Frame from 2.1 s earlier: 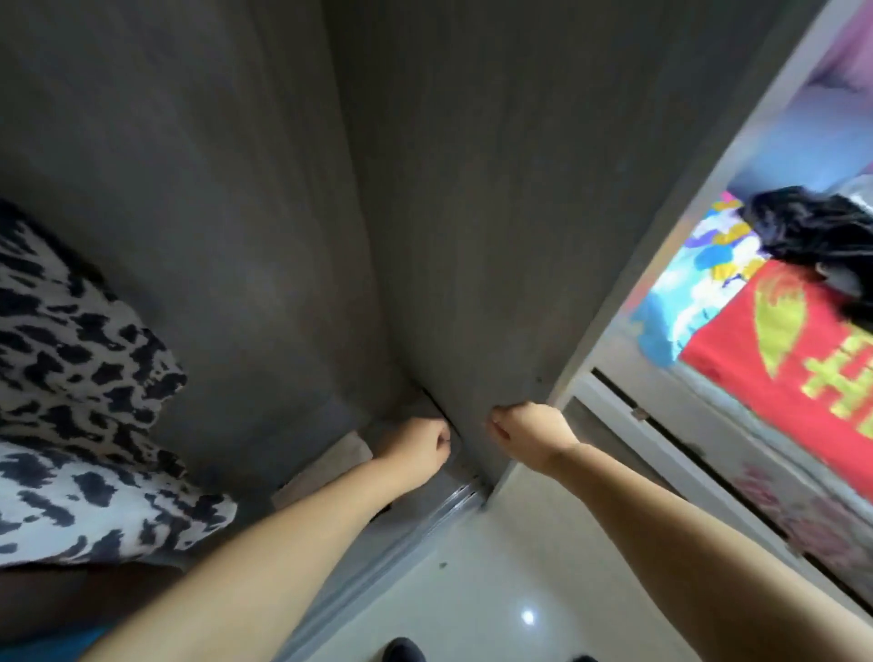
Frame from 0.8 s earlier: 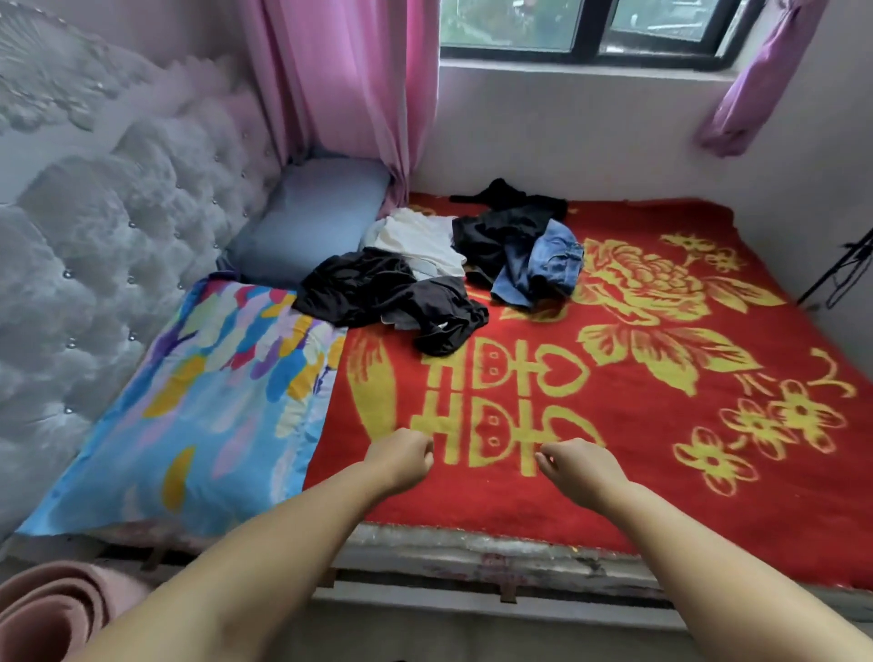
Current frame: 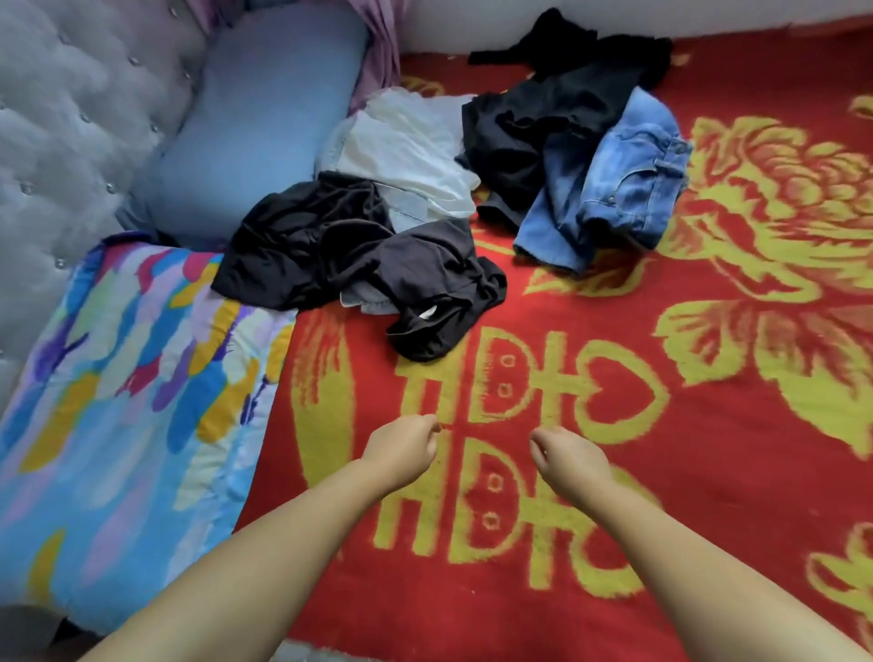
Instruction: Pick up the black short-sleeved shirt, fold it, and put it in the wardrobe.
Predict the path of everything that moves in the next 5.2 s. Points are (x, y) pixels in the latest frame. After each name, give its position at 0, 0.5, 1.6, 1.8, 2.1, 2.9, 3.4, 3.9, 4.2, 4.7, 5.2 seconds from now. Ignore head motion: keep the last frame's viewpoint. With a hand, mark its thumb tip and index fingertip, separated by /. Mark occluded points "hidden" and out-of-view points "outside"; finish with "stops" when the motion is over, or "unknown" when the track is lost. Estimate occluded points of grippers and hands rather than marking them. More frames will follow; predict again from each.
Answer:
black short-sleeved shirt: (362, 262) (362, 262) (471, 315) (529, 237) (705, 157) (436, 304) (425, 247) (525, 265) (555, 232) (481, 233) (501, 218)
left hand: (429, 431)/(437, 422) (435, 317)/(430, 267) (506, 161)/(507, 172) outside unknown
right hand: (530, 437)/(534, 448) (499, 427)/(506, 395) (630, 209)/(599, 225) outside unknown

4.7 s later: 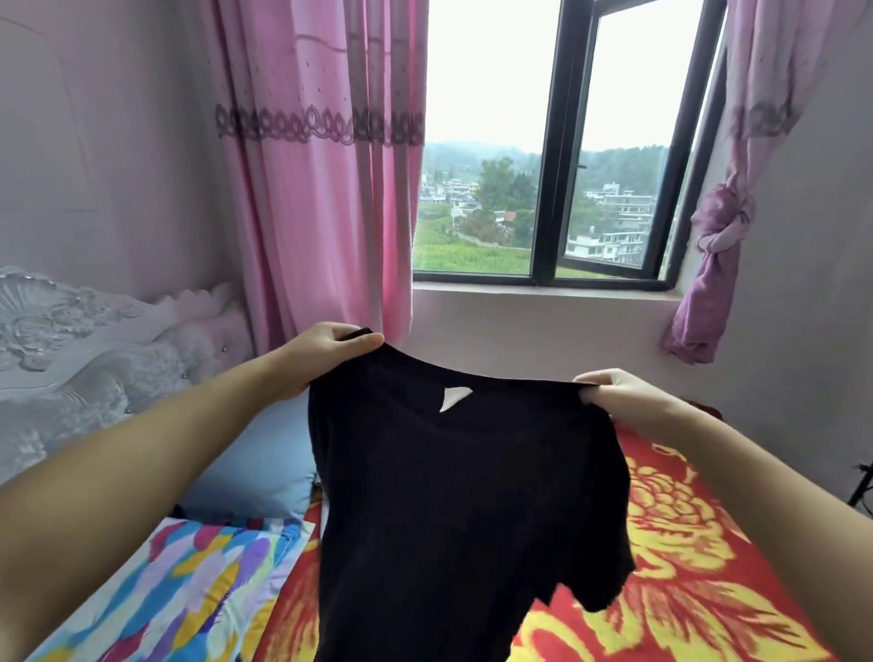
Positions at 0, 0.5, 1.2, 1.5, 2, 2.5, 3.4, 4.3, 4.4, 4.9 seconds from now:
black short-sleeved shirt: (457, 505) (463, 498) (469, 498) (488, 491) (457, 473) (485, 485) (526, 399) outside outside outside
left hand: (389, 339)/(386, 364) (375, 354)/(346, 388) (473, 321)/(488, 357) (491, 375)/(502, 346) (486, 332)/(483, 324) (442, 336)/(447, 331) (464, 281)/(454, 286) outside outside outside
right hand: (573, 401)/(565, 415) (565, 366)/(560, 378) (475, 391)/(474, 356) (512, 356)/(471, 344) (594, 449)/(590, 467) (636, 486)/(647, 497) (695, 344)/(684, 351) outside outside outside

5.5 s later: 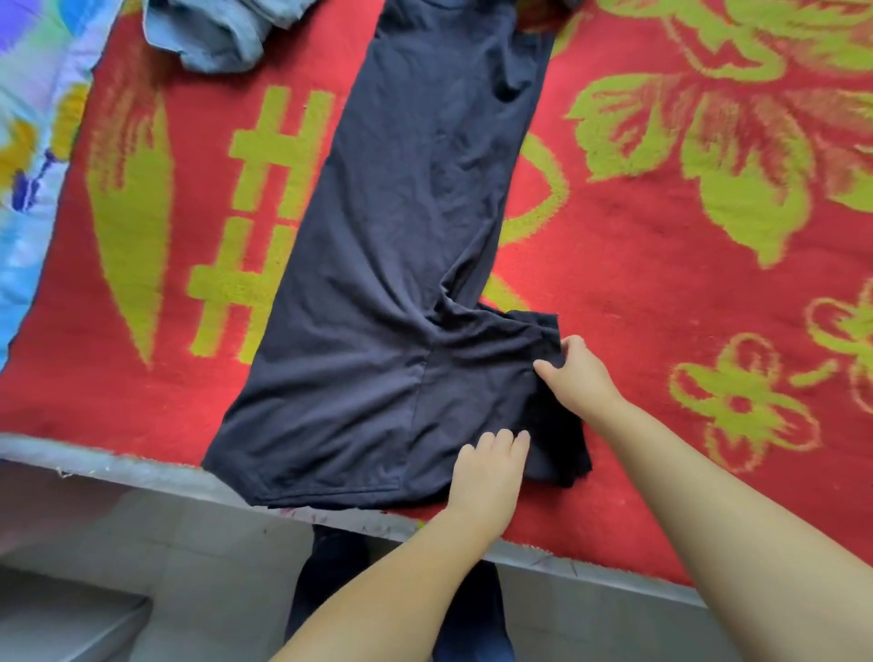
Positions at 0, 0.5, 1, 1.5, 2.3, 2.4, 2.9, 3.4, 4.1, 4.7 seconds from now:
black short-sleeved shirt: (402, 280) (368, 259) (390, 260) (388, 282) (388, 256) (391, 258) (395, 261) (402, 281) (403, 277) (372, 364)
left hand: (500, 515)/(517, 458) (370, 458)/(379, 443) (246, 417)/(302, 397) (246, 448)/(298, 447) (276, 323)/(272, 299) (297, 348)/(282, 298) (278, 424)/(344, 393) (327, 251)/(325, 266) (333, 410)/(372, 338) (294, 337)/(301, 343)
right hand: (537, 362)/(555, 352) (349, 323)/(374, 276) (445, 534)/(386, 457) (431, 504)/(381, 463) (437, 361)/(459, 318) (380, 429)/(391, 355) (407, 446)/(365, 399) (453, 288)/(490, 271) (420, 438)/(410, 349) (461, 363)/(447, 362)

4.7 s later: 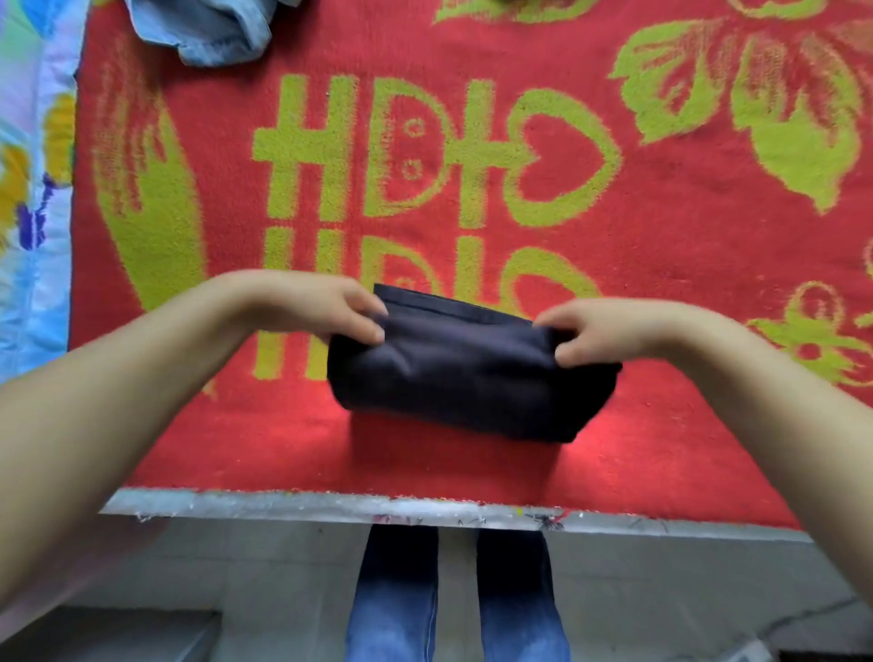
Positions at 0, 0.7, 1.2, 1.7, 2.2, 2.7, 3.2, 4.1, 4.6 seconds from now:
black short-sleeved shirt: (467, 366) (469, 339) (474, 324) (494, 92) hidden hidden hidden outside outside
left hand: (384, 350)/(387, 354) (388, 269)/(355, 251) (410, 372)/(451, 321) (339, 149)/outside unknown
right hand: (559, 353)/(540, 353) (565, 303)/(599, 265) (507, 384)/(479, 324) (615, 136)/outside unknown

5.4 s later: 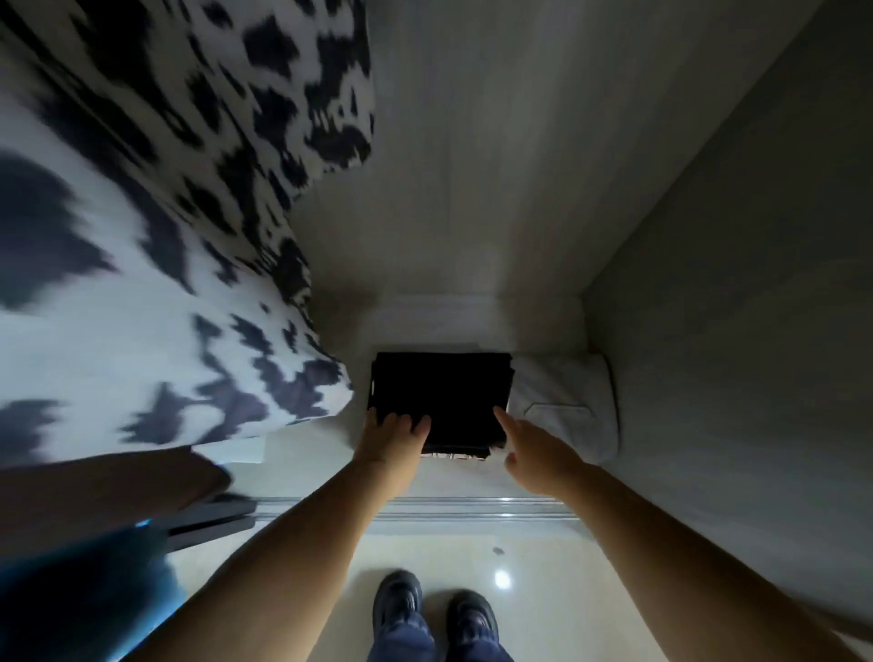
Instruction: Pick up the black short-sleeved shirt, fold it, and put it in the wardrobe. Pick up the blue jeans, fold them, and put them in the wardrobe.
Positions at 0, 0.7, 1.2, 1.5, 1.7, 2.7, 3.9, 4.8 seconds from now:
black short-sleeved shirt: (441, 399) (505, 623) hidden hidden hidden hidden hidden hidden
left hand: (400, 453)/(423, 408) outside/(812, 476) unknown
right hand: (502, 450)/(493, 402) outside unknown

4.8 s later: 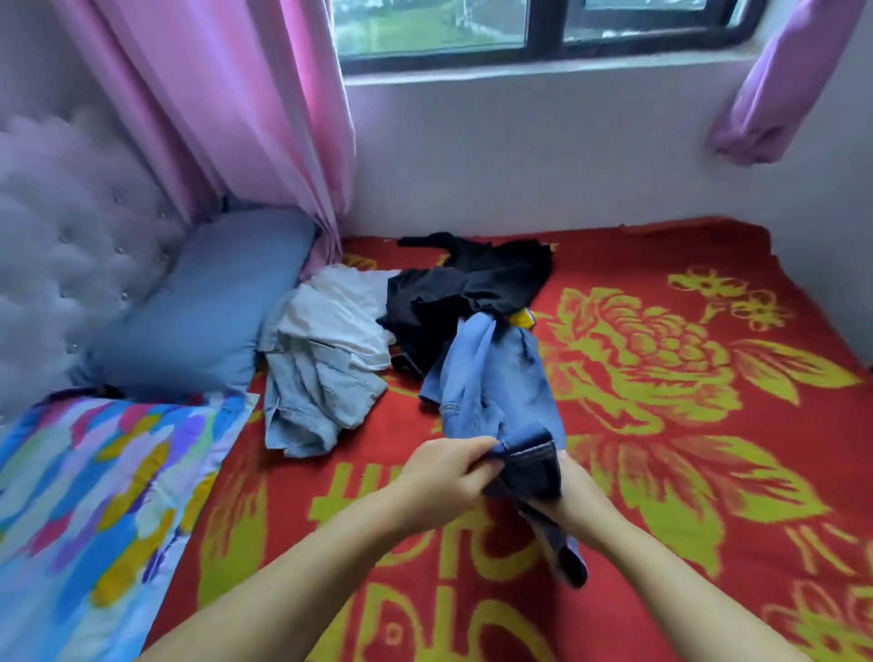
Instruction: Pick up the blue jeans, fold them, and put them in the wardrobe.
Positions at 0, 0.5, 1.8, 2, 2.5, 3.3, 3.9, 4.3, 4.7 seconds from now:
blue jeans: (502, 416) (723, 554) hidden outside (399, 590) outside outside (510, 661) outside
left hand: (504, 456)/(492, 467) (448, 406)/(427, 297) unknown
right hand: (520, 497)/(523, 474) (597, 368)/(605, 384) unknown

